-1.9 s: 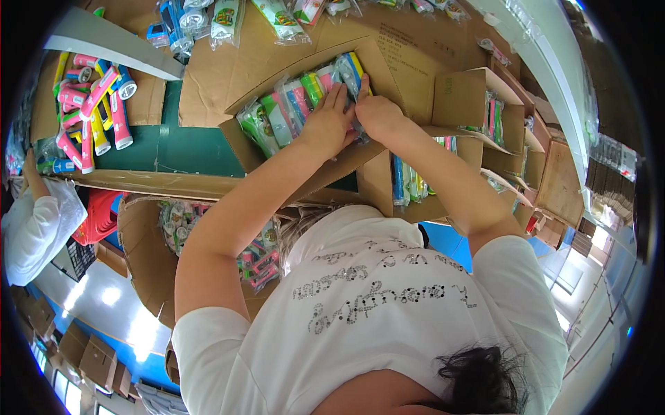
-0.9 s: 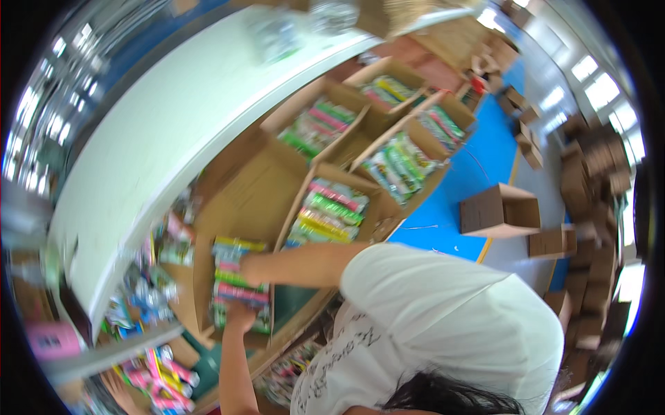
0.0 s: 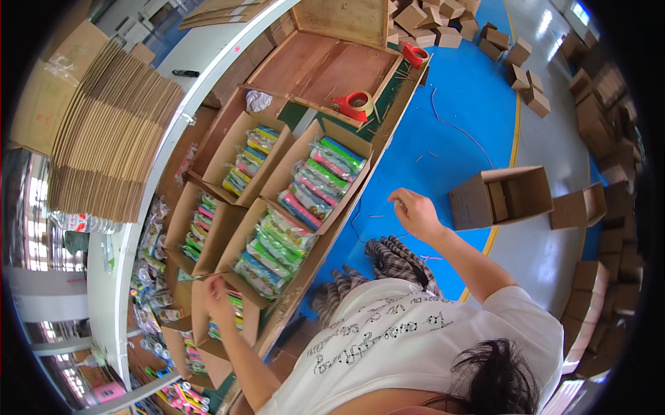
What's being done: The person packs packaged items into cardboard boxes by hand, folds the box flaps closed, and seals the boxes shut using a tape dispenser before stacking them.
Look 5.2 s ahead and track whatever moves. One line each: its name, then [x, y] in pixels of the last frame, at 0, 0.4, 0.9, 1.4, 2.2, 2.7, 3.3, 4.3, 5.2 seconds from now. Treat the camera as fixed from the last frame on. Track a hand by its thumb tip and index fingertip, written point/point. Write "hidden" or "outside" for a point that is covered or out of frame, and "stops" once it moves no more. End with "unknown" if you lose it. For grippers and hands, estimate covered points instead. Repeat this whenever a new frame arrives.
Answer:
cardboard box of pink, green and blue packets: [320, 179] [320, 179] [316, 166] [338, 99] [363, 118] [367, 119] [367, 123] [362, 131] [360, 135]
red tape dispenser with yellowish tape roll: [354, 106] [354, 106] [352, 106] [373, 61] stops
left hand: [220, 281]/[218, 276] [353, 209]/[344, 192] [343, 183]/[340, 180] [372, 101]/[365, 101] [356, 121]/[350, 120] [367, 119]/[343, 110] [367, 123]/[343, 111] [343, 113]/[333, 111] [358, 105]/[340, 100]
right hand: [395, 207]/[391, 202] [376, 138]/[378, 131] [358, 129]/[358, 120] [373, 78]/[364, 70] [375, 98]/[364, 92] [370, 97]/[353, 83] [357, 71]/[339, 58] [358, 102]/[350, 95] [371, 99]/[363, 87]

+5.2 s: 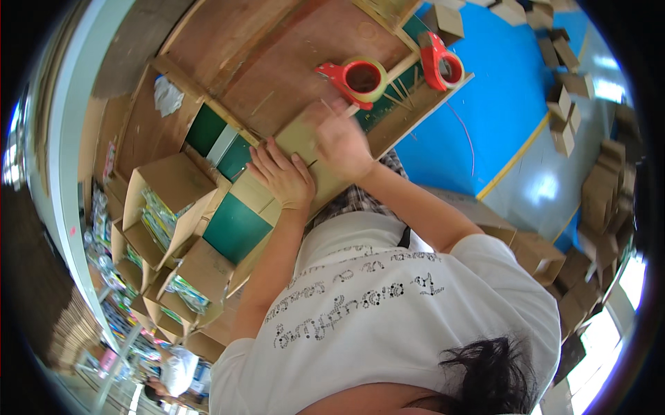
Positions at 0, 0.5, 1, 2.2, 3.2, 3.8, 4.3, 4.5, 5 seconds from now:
cardboard box of pink, green and blue packets: [294, 172] [314, 159] [321, 156] [321, 156] [321, 155] [307, 159] [312, 158] [312, 162] [302, 168]
red tape dispenser with yellowish tape roll: [356, 80] [326, 61] [213, 110] [276, 198] [286, 193] [274, 192] [282, 194] [346, 143] [358, 148]
left hand: [293, 153]/[266, 139] [302, 150]/[275, 132] [264, 185]/[233, 171] [252, 217]/[259, 215] [273, 205]/[268, 206] [289, 193]/[255, 194] [279, 190]/[255, 194] [282, 189]/[257, 193] [303, 127]/[285, 100]
right hand: [318, 147]/[309, 125] [322, 86]/[333, 71] [229, 130]/[229, 106] [295, 186]/[272, 182] [299, 180]/[277, 180] [287, 172]/[285, 167] [297, 181]/[306, 164] [354, 136]/[360, 128] [376, 151]/[381, 131]

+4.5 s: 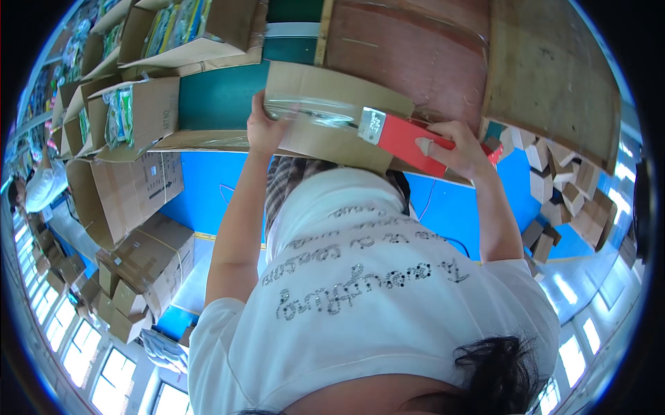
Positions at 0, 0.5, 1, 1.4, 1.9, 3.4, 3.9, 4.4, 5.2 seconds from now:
cardboard box of pink, green and blue packets: [332, 116] [330, 113] [331, 119] [341, 118] [343, 117] [339, 114] [336, 114] [338, 114] [348, 114]
red tape dispenser with yellowish tape roll: [407, 140] [411, 153] [457, 163] [451, 165] [453, 149] [453, 151] [462, 155] [461, 143] [459, 126]
left hand: [294, 110]/[270, 91] [376, 91]/[386, 62] [376, 97]/[404, 101] [373, 94]/[402, 101] [372, 95]/[400, 97] [379, 125]/[403, 100] [376, 126]/[401, 102] [380, 123]/[404, 102] [377, 119]/[402, 82]
right hand: [417, 143]/[417, 140] [415, 167]/[422, 158] [461, 165]/[466, 155] [456, 172]/[453, 169] [459, 151]/[460, 147] [456, 154]/[464, 159] [468, 167]/[469, 167] [408, 141]/[421, 150] [432, 133]/[448, 128]

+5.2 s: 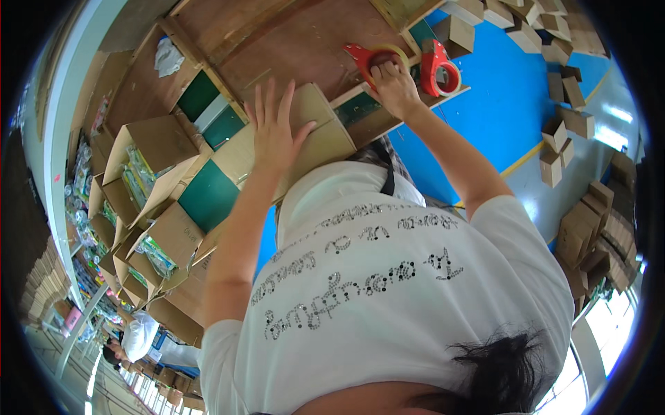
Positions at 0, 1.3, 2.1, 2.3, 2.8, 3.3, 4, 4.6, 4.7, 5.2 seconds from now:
cardboard box of pink, green and blue packets: [286, 141] [282, 9] [267, 16] stops
cardboard box of yellow and blue packets: [148, 166] [131, 181] [250, 153] [251, 154] [267, 152] [269, 153] [270, 152] [262, 155] [266, 151] [270, 145]
left hand: [311, 123]/[293, 84] [154, 146]/[147, 152] [214, 207]/[204, 203] [227, 189]/[218, 175] [245, 155]/[229, 142] [260, 160]/[237, 134] [256, 159]/[242, 145] [241, 135]/[235, 115] [244, 134]/[241, 113] [280, 148]/[251, 121]
right hand: [368, 87]/[376, 72] outside [283, 119]/[279, 78] [287, 141]/[269, 112] [292, 130]/[272, 111] [281, 134]/[254, 119] [278, 109]/[270, 93] [307, 171]/[299, 156] [291, 181]/[287, 168] [279, 138]/[285, 132]

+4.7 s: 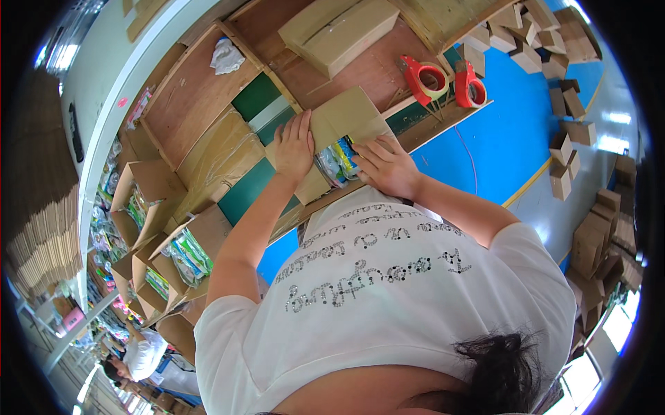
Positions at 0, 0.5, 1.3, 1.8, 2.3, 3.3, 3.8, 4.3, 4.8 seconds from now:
red tape dispenser with yellowish tape roll: [425, 80] [425, 80] [425, 80] [425, 80] [377, 71] [258, 140] [301, 160] [352, 138] [356, 136]
left hand: [309, 133]/[309, 112] [348, 145]/[324, 117] [329, 138]/[309, 116] [325, 140]/[315, 122] [327, 135]/[315, 121] [209, 128]/[226, 141] [246, 167]/[255, 185] [273, 173]/[283, 189] [287, 160]/[297, 172]
right hand: [361, 174]/[358, 160] [344, 138]/[350, 134] [345, 144]/[341, 124] [372, 104]/[378, 83] [373, 89]/[384, 78] [266, 135]/[268, 128] [312, 143]/[319, 139] [360, 105]/[349, 118] [363, 100]/[351, 118]

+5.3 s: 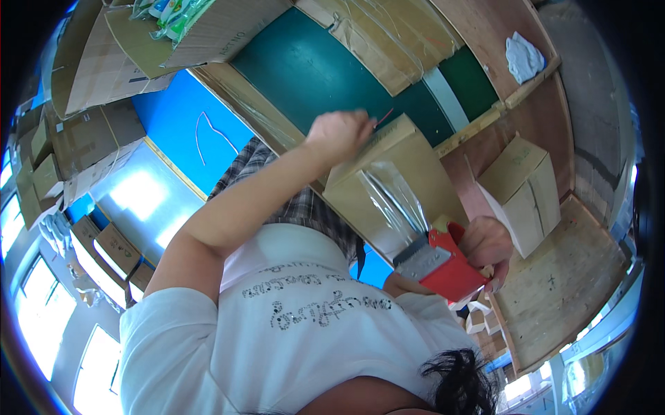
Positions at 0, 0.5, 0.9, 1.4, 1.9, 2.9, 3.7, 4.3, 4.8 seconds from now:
cardboard box of yellow and blue packets: [395, 189] [386, 188] [403, 197] [387, 194] [394, 214] [411, 194] [399, 183] [394, 185] [390, 177]
red tape dispenser with yellowish tape roll: [442, 262] [427, 256] [425, 268] [455, 236] [481, 207] [473, 312] [462, 315] [463, 304] [461, 297]
left hand: [371, 132]/[356, 133] [419, 203]/[450, 192] [420, 203]/[449, 181] [433, 186]/[446, 181] [383, 235]/[403, 228] [432, 190]/[458, 174] [404, 204]/[434, 186] [400, 211]/[429, 187] [386, 204]/[410, 191]
right hand: [484, 292]/[469, 272] [470, 291]/[459, 268] [445, 291]/[447, 284] [479, 241]/[459, 231] [527, 194]/[497, 179] [489, 332]/[494, 318] [472, 326]/[467, 321] [474, 310]/[470, 306] [472, 304]/[466, 300]

